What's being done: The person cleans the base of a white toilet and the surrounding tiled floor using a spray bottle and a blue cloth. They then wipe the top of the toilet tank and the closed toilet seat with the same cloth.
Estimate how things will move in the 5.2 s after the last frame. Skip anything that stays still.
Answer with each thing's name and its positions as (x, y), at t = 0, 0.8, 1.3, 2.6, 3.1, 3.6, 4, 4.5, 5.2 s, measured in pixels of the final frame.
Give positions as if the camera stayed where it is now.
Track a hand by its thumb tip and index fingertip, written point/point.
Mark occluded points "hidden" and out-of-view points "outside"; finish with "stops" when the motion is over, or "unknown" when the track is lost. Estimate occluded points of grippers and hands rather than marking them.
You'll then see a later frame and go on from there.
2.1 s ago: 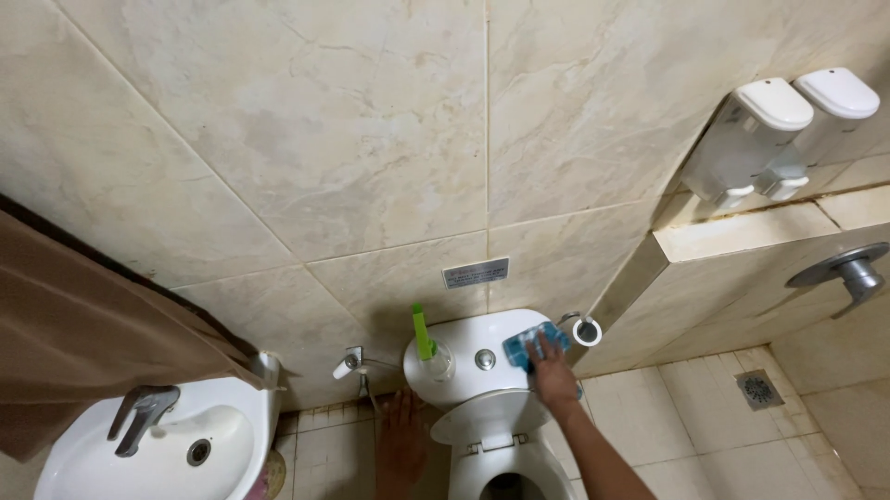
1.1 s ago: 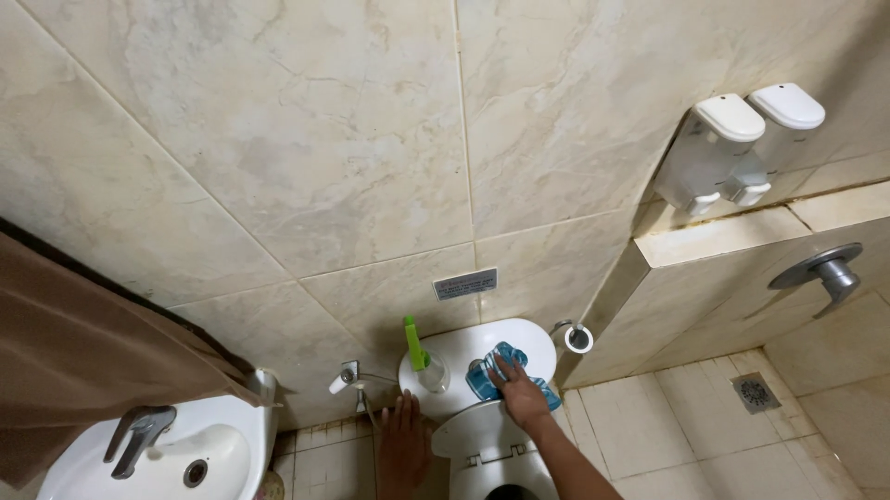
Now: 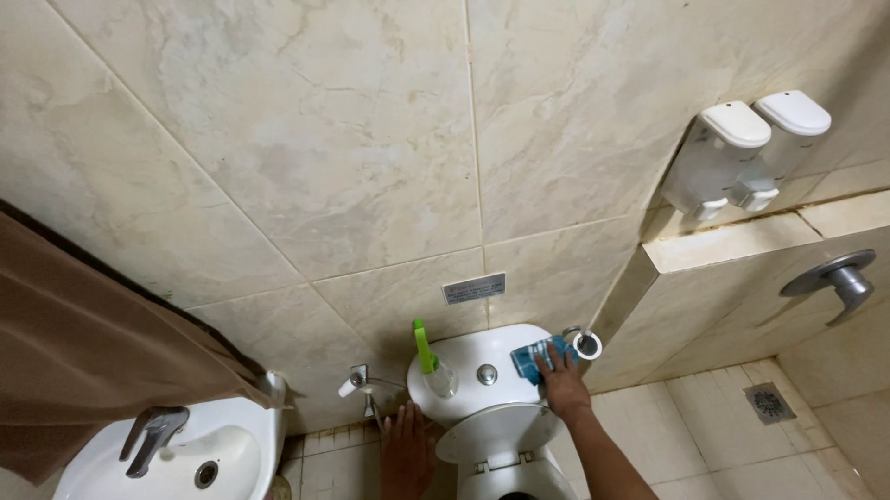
blue patterned cloth: (541, 357) (538, 362) (526, 366) (544, 365) (510, 374) (508, 379) (539, 361) (526, 365) (520, 370)
left hand: (432, 437)/(415, 406) (434, 435)/(416, 402) (437, 436)/(419, 401) (451, 443)/(425, 403) stops
right hand: (546, 385)/(533, 353) (546, 382)/(530, 355) (535, 397)/(517, 366) (554, 386)/(535, 359) (523, 393)/(499, 370) (520, 398)/(497, 373) (547, 383)/(529, 357) (531, 391)/(511, 364) (534, 395)/(506, 368)

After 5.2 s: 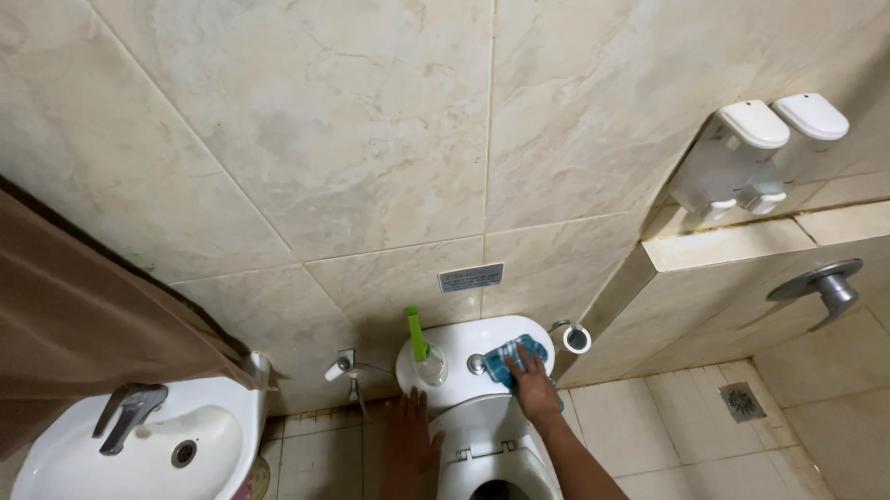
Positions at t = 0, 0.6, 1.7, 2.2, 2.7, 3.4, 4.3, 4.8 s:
blue patterned cloth: (515, 360) (497, 366) (518, 361) (527, 356) (509, 361) (489, 373) (515, 369) (503, 360)
left hand: (442, 431)/(419, 391) (441, 427)/(415, 388) (451, 436)/(436, 395) (442, 434)/(425, 396) (452, 438)/(435, 398) (443, 441)/(426, 404) (444, 445)/(426, 406) (446, 446)/(427, 412)
right hand: (528, 385)/(501, 357) (506, 386)/(485, 361) (528, 394)/(509, 359) (530, 387)/(513, 353) (525, 385)/(499, 358) (505, 397)/(475, 373) (529, 391)/(502, 368) (506, 380)/(491, 357)

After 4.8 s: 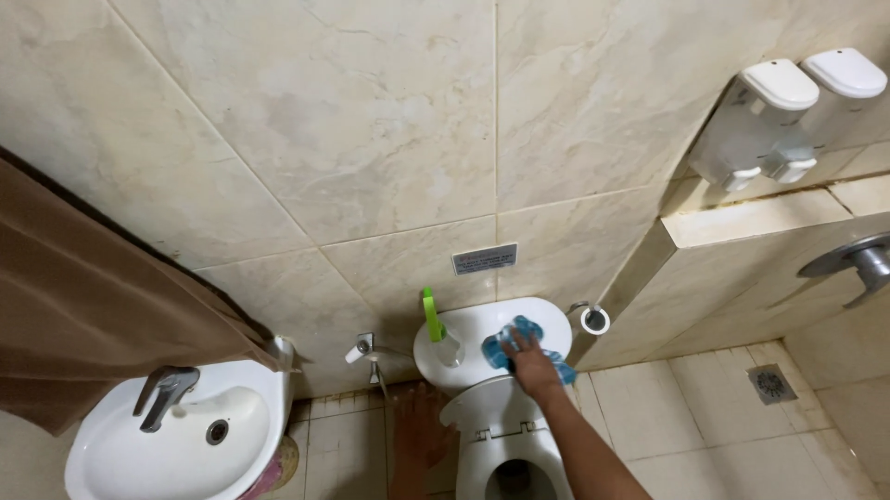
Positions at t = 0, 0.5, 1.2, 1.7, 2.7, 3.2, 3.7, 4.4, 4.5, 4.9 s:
blue patterned cloth: (515, 343) (538, 343) (533, 342) stops
white toilet lid: (498, 403) (498, 403) (498, 403) (498, 403) (498, 403) (505, 420) (507, 465) outside stops
left hand: (456, 424)/(438, 392) (463, 427)/(447, 394) (470, 415)/(463, 389) (466, 423)/(460, 394) (477, 414)/(470, 388) (481, 416)/(477, 408) (494, 486)/(491, 467) outside stops
right hand: (517, 363)/(503, 340) (550, 370)/(529, 340) (550, 368)/(522, 340) (542, 374)/(521, 340) (541, 387)/(519, 346) (540, 368)/(519, 341) (540, 372)/(519, 341) (537, 372)/(519, 346) (537, 371)/(519, 346) (532, 367)/(518, 343)

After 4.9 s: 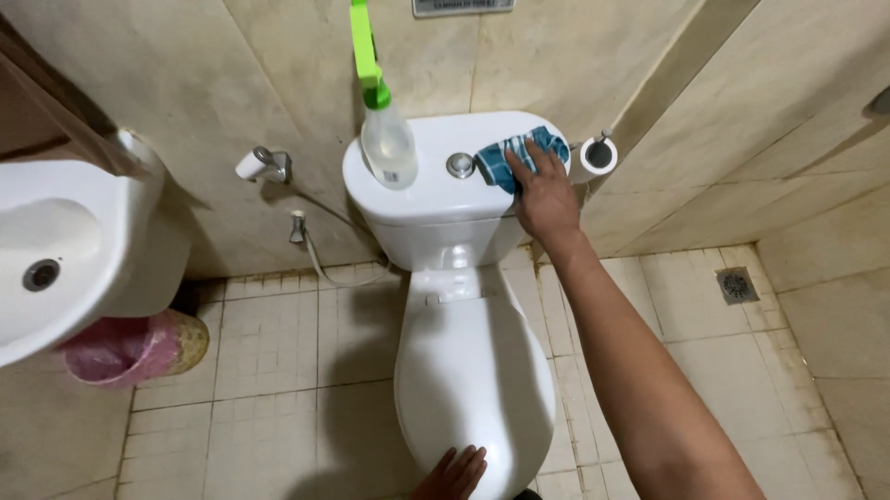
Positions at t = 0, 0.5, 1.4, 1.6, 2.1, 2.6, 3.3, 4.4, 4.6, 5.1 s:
blue patterned cloth: (521, 157) (520, 159) (558, 200) (591, 190) (681, 125) outside (728, 48) (549, 280) (540, 298) (529, 307)
white toilet lid: (474, 392) (481, 347) stops
left hand: (480, 490)/(484, 461) (471, 465)/(472, 429) (466, 417)/(465, 359) (464, 390)/(457, 312) (475, 330)/(472, 218) (466, 83)/outside (457, 144)/(443, 10) (466, 318)/(450, 268) (461, 323)/(450, 278) (462, 334)/(450, 297)
right hand: (523, 189)/(507, 149) (525, 192)/(506, 151) (563, 232)/(546, 186) (599, 231)/(571, 171) (696, 173)/(651, 99) (769, 47)/outside (719, 139)/(697, 23) (563, 313)/(534, 272) (551, 331)/(527, 288) (530, 327)/(518, 298)

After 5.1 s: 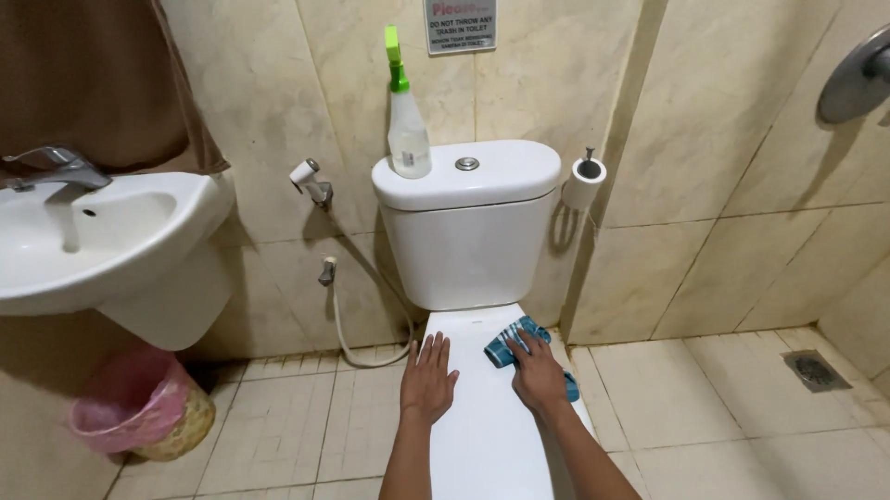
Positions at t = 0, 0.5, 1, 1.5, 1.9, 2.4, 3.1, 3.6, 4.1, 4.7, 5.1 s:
blue patterned cloth: (519, 344) (509, 350) (504, 350) (491, 351) (516, 342) (510, 349) (523, 347) (475, 354) (501, 346) (522, 351) (492, 362)
left hand: (457, 370)/(446, 338) (459, 375)/(448, 347) (455, 373)/(443, 345) (456, 375)/(441, 347) (458, 387)/(437, 357) (458, 386)/(439, 357) (459, 389)/(433, 362) (462, 393)/(433, 365) stops
right hand: (522, 365)/(508, 337) (506, 364)/(501, 342) (490, 366)/(494, 343) (484, 366)/(483, 346) (501, 353)/(505, 335) (499, 364)/(500, 344) (511, 356)/(513, 337) (469, 368)/(465, 350) (491, 360)/(492, 340) (511, 363)/(511, 342) (485, 381)/(480, 359)

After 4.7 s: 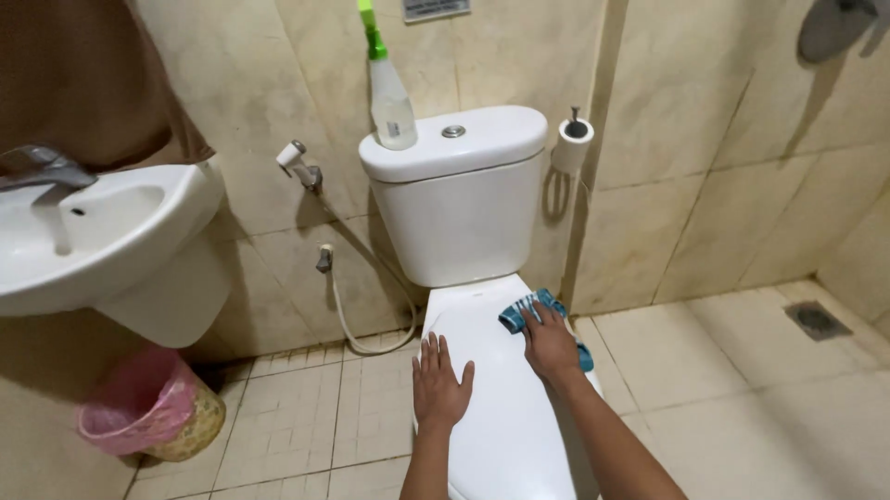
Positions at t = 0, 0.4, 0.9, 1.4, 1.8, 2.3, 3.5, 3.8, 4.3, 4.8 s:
blue patterned cloth: (534, 317) (502, 326) (517, 321) (526, 319) (487, 330) (520, 318) (473, 330) (503, 313) (486, 319) (455, 333)
left hand: (472, 362)/(439, 336) (470, 364)/(438, 337) (470, 364)/(437, 337) (470, 366)/(435, 340) (469, 365)/(435, 340) (468, 365)/(434, 340) (466, 381)/(430, 358) (464, 380)/(436, 355) (462, 382)/(440, 359) (476, 393)/(441, 363)
right hand: (524, 330)/(522, 308) (495, 347)/(489, 325) (506, 338)/(505, 316) (516, 333)/(512, 314) (484, 349)/(479, 325) (510, 334)/(506, 313) (467, 348)/(459, 328) (489, 329)/(487, 310) (477, 338)/(468, 318) (449, 358)/(439, 334)

